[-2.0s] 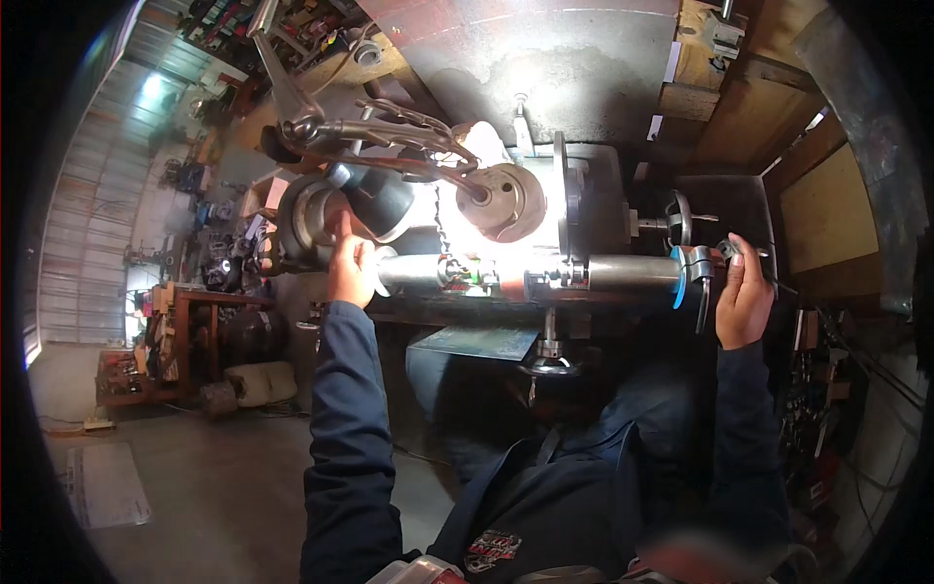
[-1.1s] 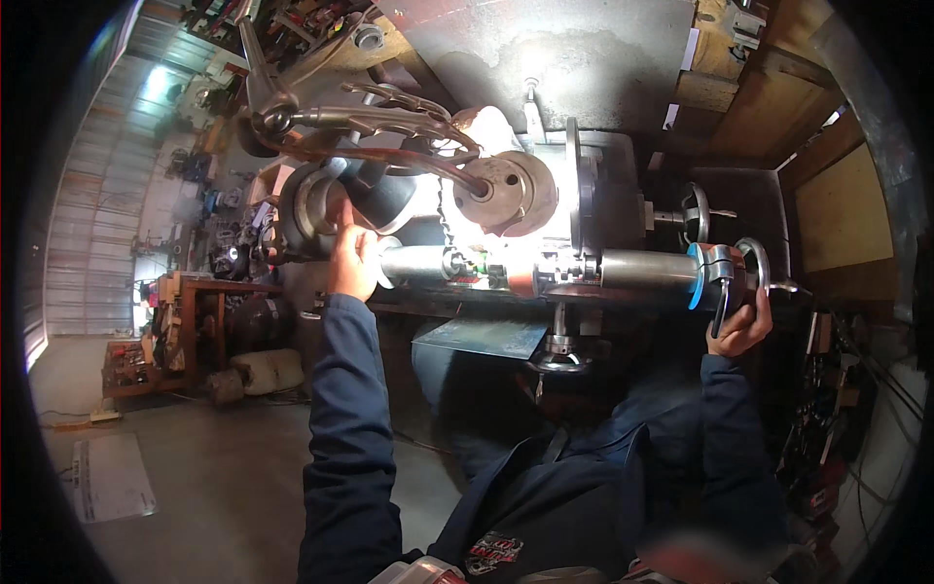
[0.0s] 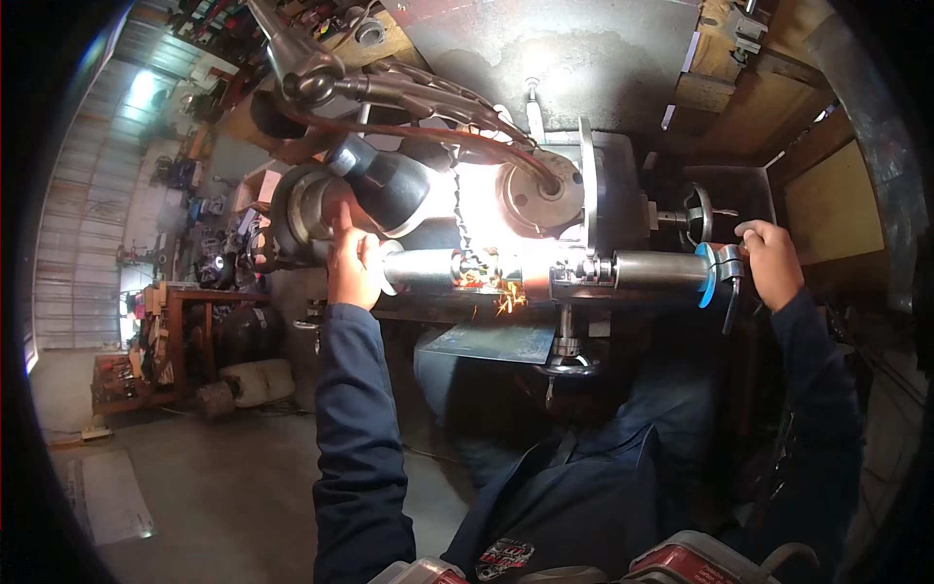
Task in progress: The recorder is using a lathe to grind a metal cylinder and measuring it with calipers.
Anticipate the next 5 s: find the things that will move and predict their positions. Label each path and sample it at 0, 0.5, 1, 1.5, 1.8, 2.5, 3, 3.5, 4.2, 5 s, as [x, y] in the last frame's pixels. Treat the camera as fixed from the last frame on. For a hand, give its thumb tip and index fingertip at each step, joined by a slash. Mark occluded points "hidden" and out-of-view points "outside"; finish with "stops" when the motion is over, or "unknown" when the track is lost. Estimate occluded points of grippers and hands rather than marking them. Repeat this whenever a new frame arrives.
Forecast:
right hand: [749, 231]/[740, 231] [759, 235]/[749, 231] [743, 252]/[747, 260] [750, 234]/[742, 237] [762, 290]/[780, 265] [752, 229]/[745, 230] [737, 251]/[737, 255] [756, 238]/[748, 233] stops

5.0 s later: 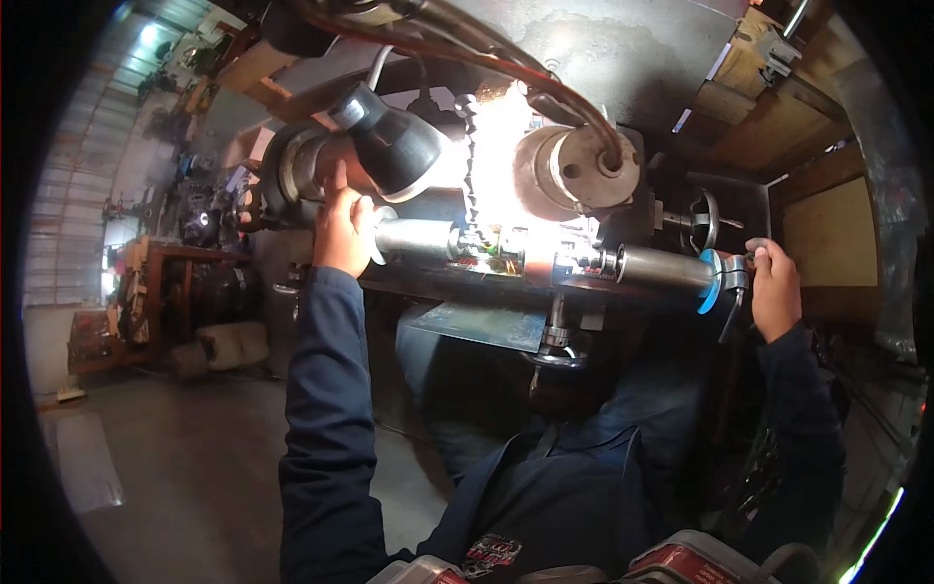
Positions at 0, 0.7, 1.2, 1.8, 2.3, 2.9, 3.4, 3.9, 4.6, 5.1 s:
chrome spindle handwheel with crank: [759, 279] [761, 289] [758, 277] [758, 299] [752, 316] stops
steel vernier calipers: hidden hidden hidden hidden hidden hidden hidden [831, 337] [763, 356] [512, 323]
left hand: [364, 198]/[358, 202] [372, 198]/[365, 195] [371, 197]/[359, 172] [380, 192]/[377, 179] [329, 194]/[333, 189] [334, 210]/[340, 200] [364, 210]/[362, 194] [377, 211]/[370, 201] [373, 222]/[367, 220] [376, 229]/[367, 224]
right hand: [759, 248]/[749, 248] [751, 326]/[776, 304] [765, 263]/[761, 241] [748, 312]/[769, 299] [773, 323]/[803, 300] [824, 456]/[824, 463] [827, 434]/[834, 441] [806, 362]/[818, 347] [751, 353]/[764, 308] [519, 352]/[491, 335]

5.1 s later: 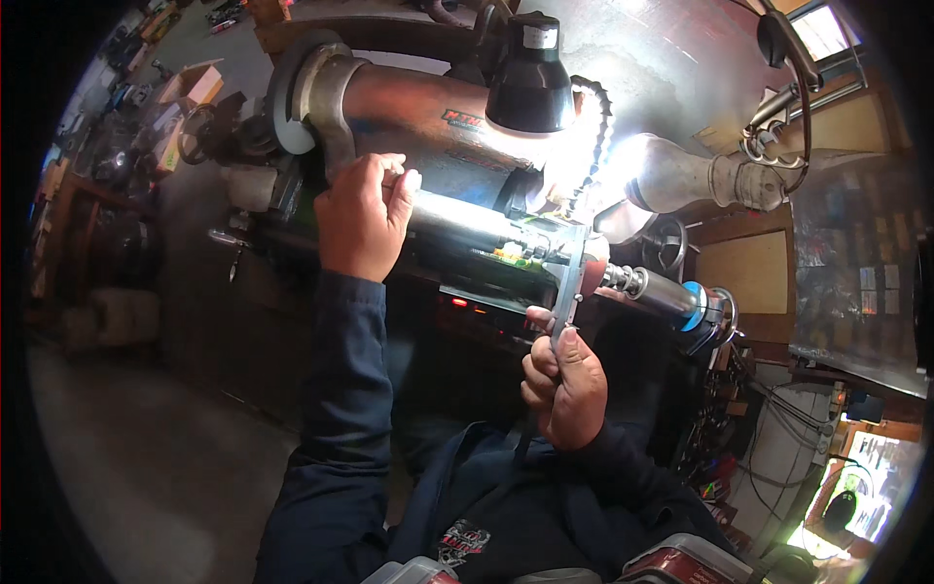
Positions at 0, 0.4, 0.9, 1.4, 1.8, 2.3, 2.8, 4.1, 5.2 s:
right hand: [575, 327]/[533, 312] [566, 322]/[527, 314] [567, 326]/[526, 317] [558, 318]/[519, 323] [562, 322]/[525, 338] unknown

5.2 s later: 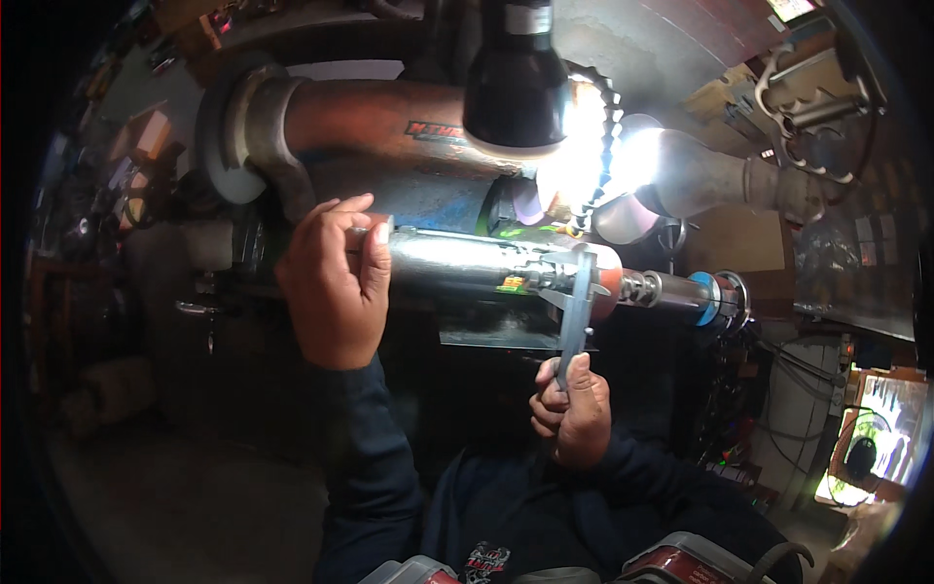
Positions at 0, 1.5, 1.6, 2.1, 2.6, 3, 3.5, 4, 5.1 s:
chrome spindle handwheel with crank: [733, 304] [733, 304] [733, 304] [733, 304] [733, 304] [733, 304] [733, 304] [733, 304] [706, 257]
chrome feed handwheel with dial: hidden [638, 381] [638, 381] [581, 359] [588, 364] [573, 362] [542, 353] stops
left hand: [372, 224]/[359, 223] [271, 168]/[264, 172] [315, 164]/[305, 172] [307, 156]/[299, 174] [318, 162]/[307, 177] [324, 158]/[316, 168] [322, 157]/[317, 153] [340, 165]/[330, 142] [342, 166]/[327, 130]
right hand: [584, 352]/[541, 380] [720, 339]/[721, 336] [653, 342]/[644, 338] [517, 367]/[510, 335] [538, 358]/[515, 329] [521, 358]/[510, 339] [510, 355]/[511, 335] [726, 323]/[741, 306] [698, 229]/[692, 226]

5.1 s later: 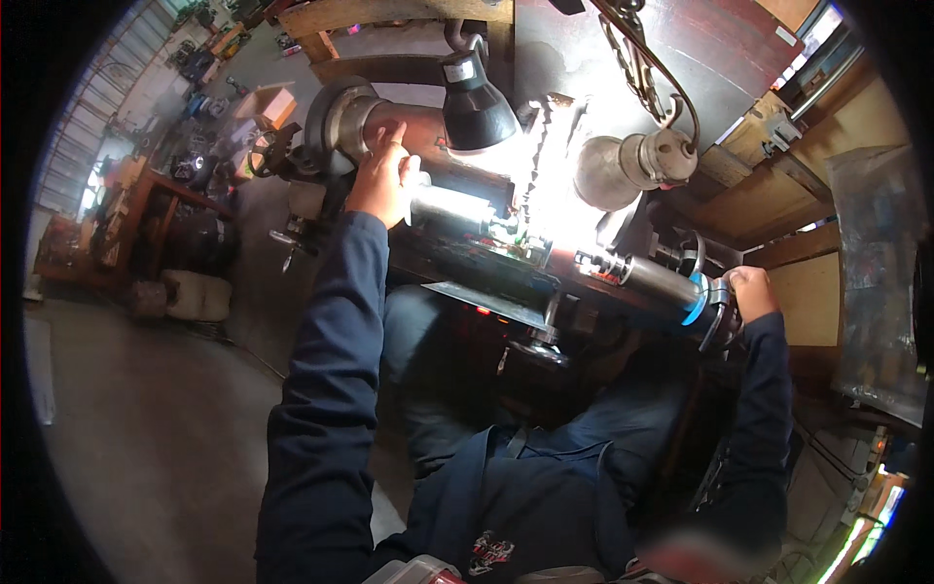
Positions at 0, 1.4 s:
right hand: [732, 273]/[728, 271] [748, 301]/[749, 282]

